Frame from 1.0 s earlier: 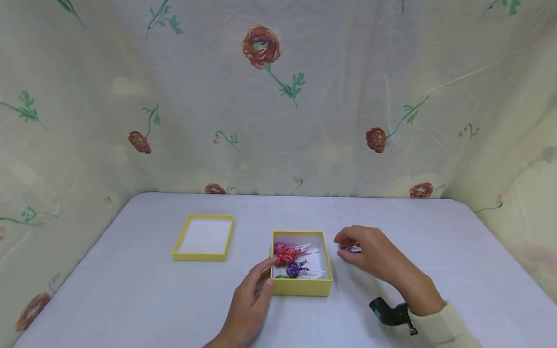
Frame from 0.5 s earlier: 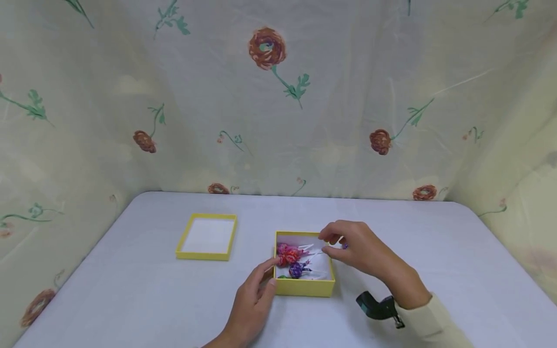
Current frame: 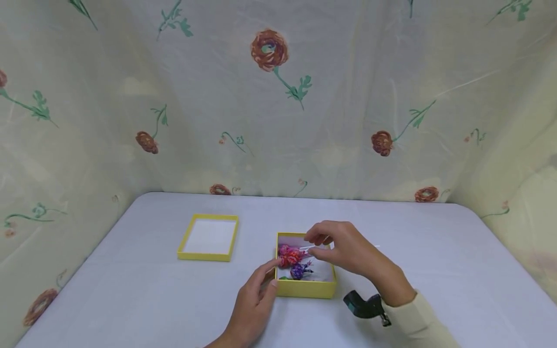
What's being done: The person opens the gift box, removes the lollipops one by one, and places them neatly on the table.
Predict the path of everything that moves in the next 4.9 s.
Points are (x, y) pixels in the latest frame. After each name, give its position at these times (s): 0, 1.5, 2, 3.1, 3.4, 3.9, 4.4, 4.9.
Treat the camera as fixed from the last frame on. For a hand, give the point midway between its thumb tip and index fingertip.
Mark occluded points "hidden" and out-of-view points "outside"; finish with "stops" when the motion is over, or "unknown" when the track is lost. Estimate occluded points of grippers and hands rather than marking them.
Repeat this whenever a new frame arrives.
purple lollipop with red label: (298, 271) (298, 271) (297, 272) (297, 269) (297, 267) (296, 263) (299, 258) (305, 253)
right hand: (311, 241) (300, 265) (301, 266) (302, 264) (302, 264) (302, 260) (304, 255) (306, 250)

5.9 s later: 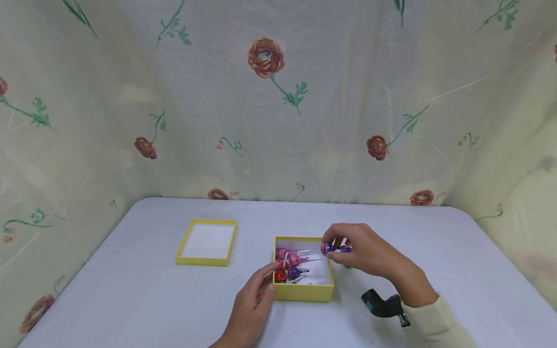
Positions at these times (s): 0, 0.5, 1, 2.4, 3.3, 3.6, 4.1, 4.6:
purple lollipop with red label: (326, 248) (340, 256) (346, 259) (353, 270) stops
right hand: (327, 245) (340, 251) (345, 255) (349, 266) (351, 263) (353, 262) (352, 261) (347, 262)

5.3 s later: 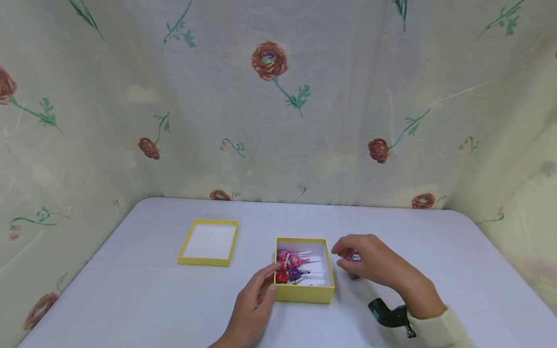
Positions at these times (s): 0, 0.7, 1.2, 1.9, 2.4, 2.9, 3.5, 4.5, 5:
purple lollipop: (294, 274) (294, 274) (294, 274) (294, 274) (294, 274) (293, 274) (294, 274) (296, 269) (295, 262)
right hand: (336, 254) (311, 248) (298, 255) (296, 262) (296, 266) (296, 267) (298, 267) (299, 263) (300, 259)

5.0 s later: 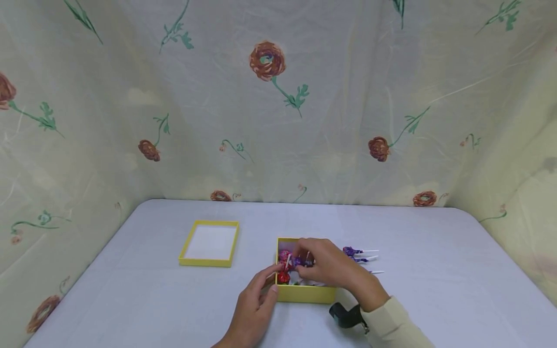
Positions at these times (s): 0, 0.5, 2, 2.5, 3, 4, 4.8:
purple lollipop: (296, 262) (298, 253) (307, 250) (321, 251) (339, 257) (356, 273) (359, 283)
right hand: (301, 259) (299, 247) (309, 246) (321, 247) (338, 253) (355, 268) (357, 276)

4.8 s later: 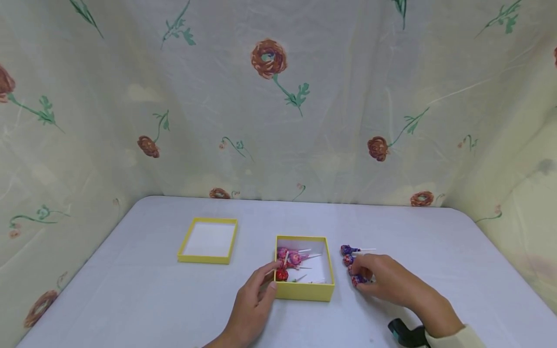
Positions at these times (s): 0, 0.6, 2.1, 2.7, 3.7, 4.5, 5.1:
right hand: (354, 274) (354, 274) (339, 261) (315, 260) (292, 271) stops

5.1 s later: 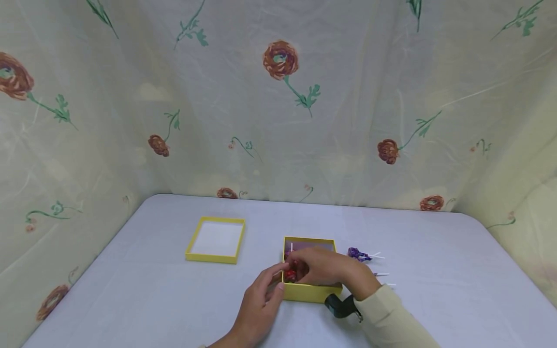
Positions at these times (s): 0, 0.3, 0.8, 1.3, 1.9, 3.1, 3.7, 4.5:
red lollipop: (291, 275) (291, 274) (291, 273) (292, 269) (295, 262) (329, 257) (351, 266) (364, 283)
right hand: (296, 272) (295, 270) (295, 269) (297, 265) (300, 257) (335, 254) (353, 263) (365, 278)

